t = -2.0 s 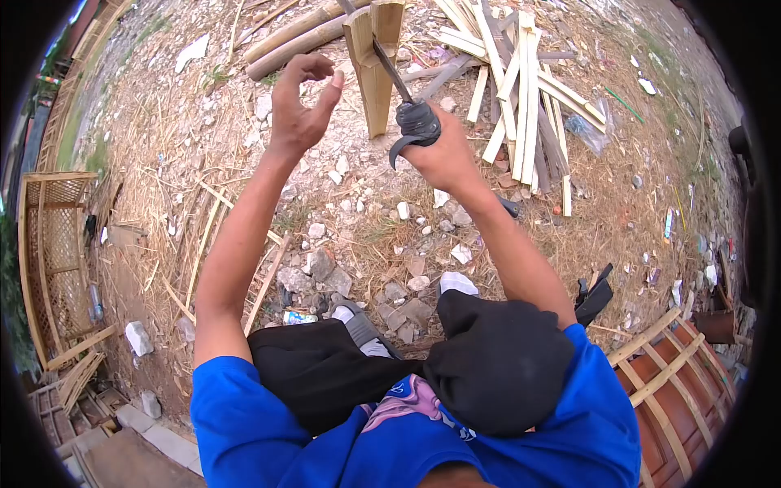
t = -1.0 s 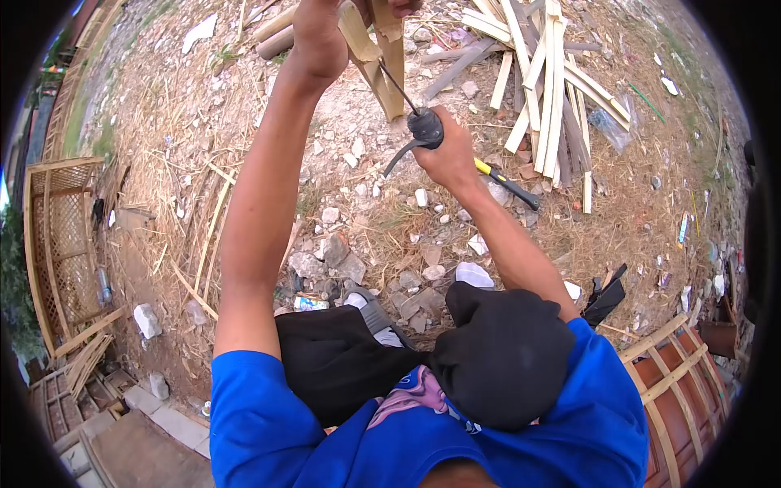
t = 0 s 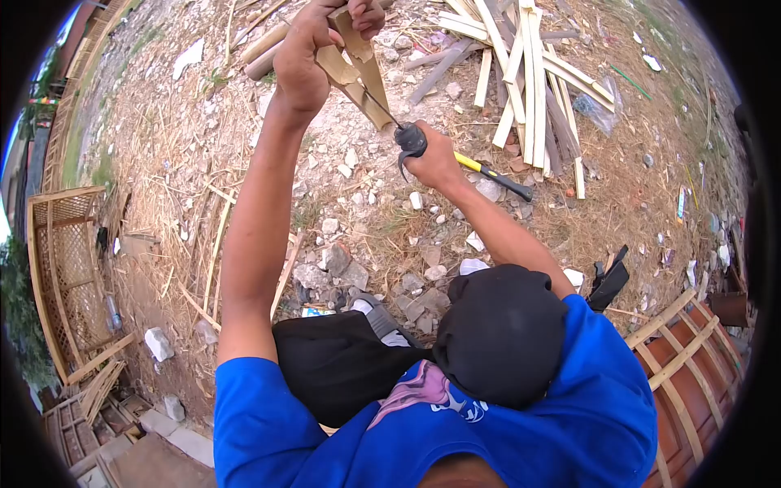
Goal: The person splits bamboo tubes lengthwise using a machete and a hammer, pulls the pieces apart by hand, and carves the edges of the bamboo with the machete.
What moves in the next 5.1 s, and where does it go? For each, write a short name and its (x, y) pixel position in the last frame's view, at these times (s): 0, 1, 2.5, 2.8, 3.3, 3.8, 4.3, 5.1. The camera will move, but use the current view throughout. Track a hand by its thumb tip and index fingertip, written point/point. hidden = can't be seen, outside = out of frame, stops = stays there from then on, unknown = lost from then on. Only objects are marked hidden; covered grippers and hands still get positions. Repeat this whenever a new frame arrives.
machete with black wrapped handle: (393, 120) (409, 163) stops
split bamboo piece: (360, 76) (331, 88) (527, 30) (542, 52) (542, 52) hidden hidden hidden
left hand: (336, 33)/(353, 9) (227, 55)/(255, 56) (246, 101)/(252, 99) (300, 122)/(296, 120) (320, 154)/(314, 144) (295, 197)/(284, 176) (338, 156)/(330, 139) (340, 155)/(333, 140)
right hand: (404, 153)/(407, 133) (434, 214)/(440, 181) (532, 74)/(549, 61) (525, 92)/(552, 77) (514, 113)/(522, 91) (484, 134)/(480, 119) (423, 67)/(420, 57) outside

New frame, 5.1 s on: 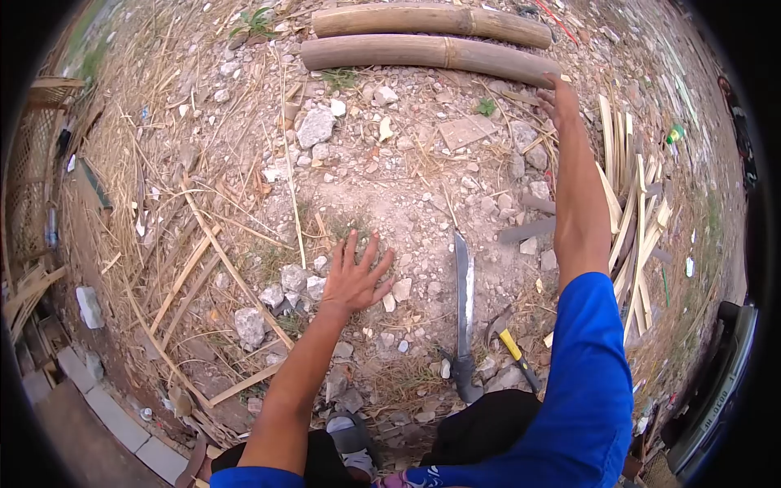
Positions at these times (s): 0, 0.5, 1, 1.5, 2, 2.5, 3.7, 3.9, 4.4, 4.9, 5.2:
machete with black wrapped handle: (464, 317) (464, 317) (464, 317) (464, 317) (464, 317) (464, 317) (471, 317) (509, 345) (620, 465) (607, 444) (610, 441)
bamboo tube: (430, 52) (417, 59) (584, 201) (500, 426) (496, 446) (492, 438) (482, 358) (486, 358) (522, 369) (527, 370) (528, 375)
left hand: (392, 279)/(391, 250) (391, 281)/(391, 250) (375, 298)/(377, 267) outside/(387, 475) unknown
right hand: (544, 71)/(546, 75) (532, 87)/(538, 97) unknown

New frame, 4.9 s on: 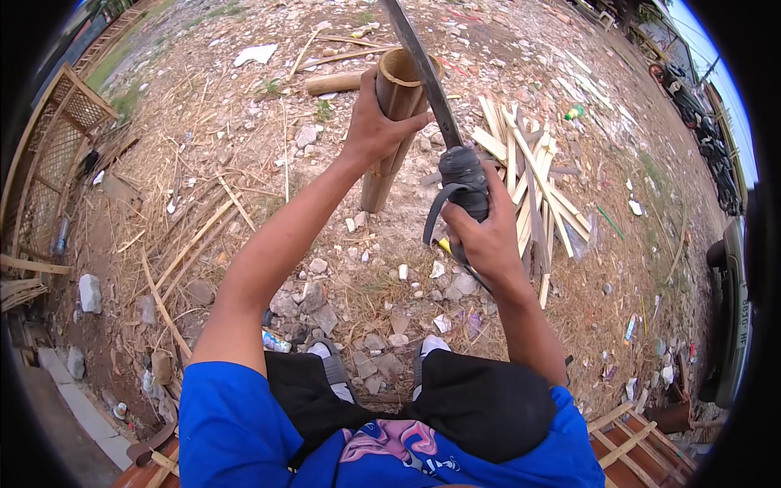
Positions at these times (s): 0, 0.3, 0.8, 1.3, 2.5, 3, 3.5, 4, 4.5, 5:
machete with black wrapped handle: (444, 120) (448, 122) (448, 121) (453, 118) (514, 104) (478, 143) (486, 151) (485, 157) (580, 120) (488, 156)
bamboo tube: (393, 128) (395, 130) (396, 128) (396, 127) (417, 110) (429, 129) (434, 132) (433, 134) (466, 86) (434, 133)
left hand: (432, 120)/(388, 68) (435, 123)/(393, 68) (434, 121)/(392, 68) (436, 122)/(394, 69) (451, 103)/(408, 45) (439, 163)/(419, 120) (444, 165)/(425, 123) (443, 169)/(422, 127) (462, 111)/(439, 59) (445, 174)/(427, 113)
right hand: (442, 204)/(453, 174) (444, 207)/(456, 174) (442, 202)/(455, 171) (445, 201)/(457, 171) (472, 182)/(482, 162) (464, 214)/(470, 191) (472, 221)/(478, 202) (475, 229)/(478, 215) (523, 202)/(535, 174) (477, 224)/(481, 210)

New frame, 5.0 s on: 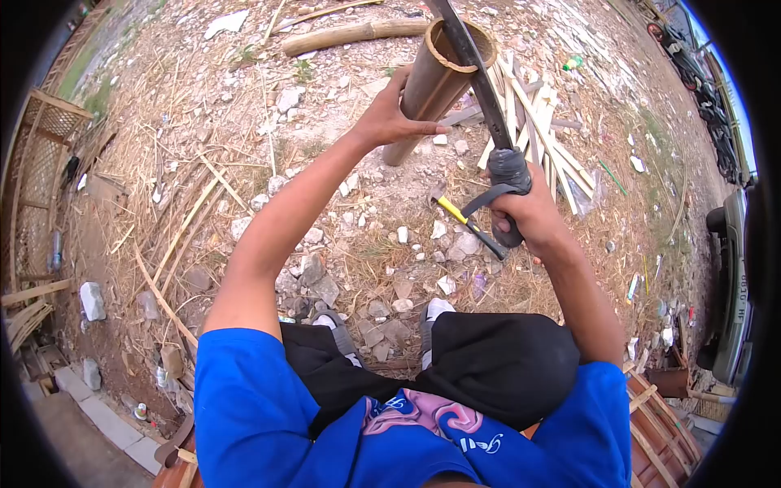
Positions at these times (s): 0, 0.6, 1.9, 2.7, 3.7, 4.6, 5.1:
machete with black wrapped handle: (493, 116) (632, 85) (474, 124) (493, 117) (481, 111) (473, 121) (468, 110)
bamboo tube: (430, 90) hidden (418, 84) (420, 103) (430, 75) (423, 99) (414, 87)
left hand: (445, 136)/(420, 68) (495, 31)/outside (425, 127)/(408, 84) (375, 124)/(356, 83) (442, 115)/(420, 74) outside outside
right hand: (486, 197)/(490, 179) (577, 173)/(573, 138) (471, 188)/(475, 170) (492, 183)/(492, 165) (469, 177)/(475, 159) (490, 191)/(493, 167) (486, 168)/(493, 145)

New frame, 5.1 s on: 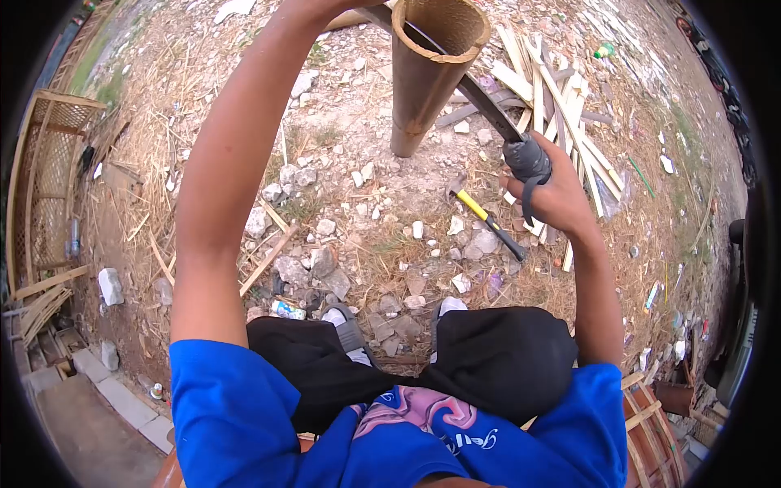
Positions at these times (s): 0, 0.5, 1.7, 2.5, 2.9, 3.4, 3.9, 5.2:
machete with black wrapped handle: (488, 107) (498, 83) (502, 116) (481, 28) (456, 3) outside (407, 1) (398, 1)
bamboo tube: (425, 79) (425, 56) (430, 85) (389, 64) (384, 34) (379, 31) (376, 28) (370, 23)
left hand: outside outside outside (431, 403)/(443, 370) (407, 339)/(407, 304) (416, 339)/(415, 304) (409, 339)/(407, 302) (416, 336)/(414, 302)
right hand: (505, 177)/(515, 150) (533, 165)/(537, 128) (536, 213)/(533, 161) (477, 68)/(499, 76) (463, 50)/(465, 54) unknown

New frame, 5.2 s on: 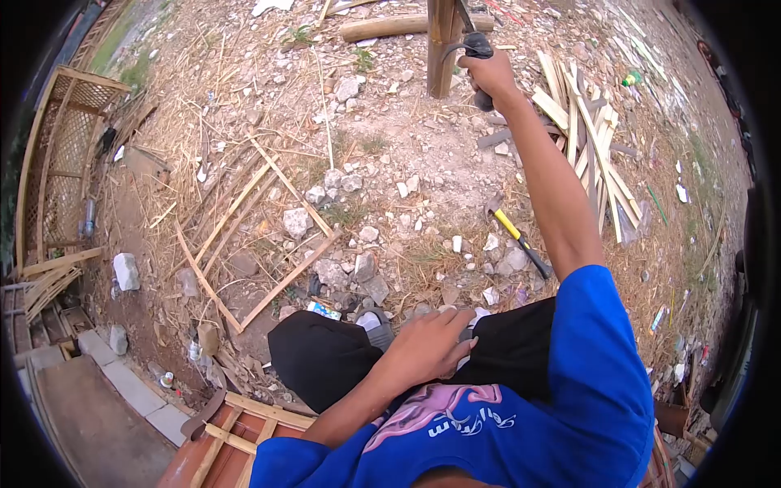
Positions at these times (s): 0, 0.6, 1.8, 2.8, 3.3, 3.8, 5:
machete with black wrapped handle: (470, 29) (545, 33) (478, 51) (473, 89) (482, 94) (480, 94) (404, 130)
bamboo tube: (442, 46) hidden (457, 37) (462, 54) (473, 64) (496, 57) (434, 112)
left hand: (472, 344)/(471, 315) (477, 333)/(476, 304) (472, 350)/(470, 322) (508, 12)/(496, 7) (510, 10)/(503, 5) (502, 52)/(472, 21) (391, 183)/(383, 173)
right hand: (460, 61)/(467, 63) outside (464, 77)/(470, 82) (473, 126)/(476, 120) (478, 127)/(479, 122) (456, 124)/(461, 114) (527, 254)/(531, 247)

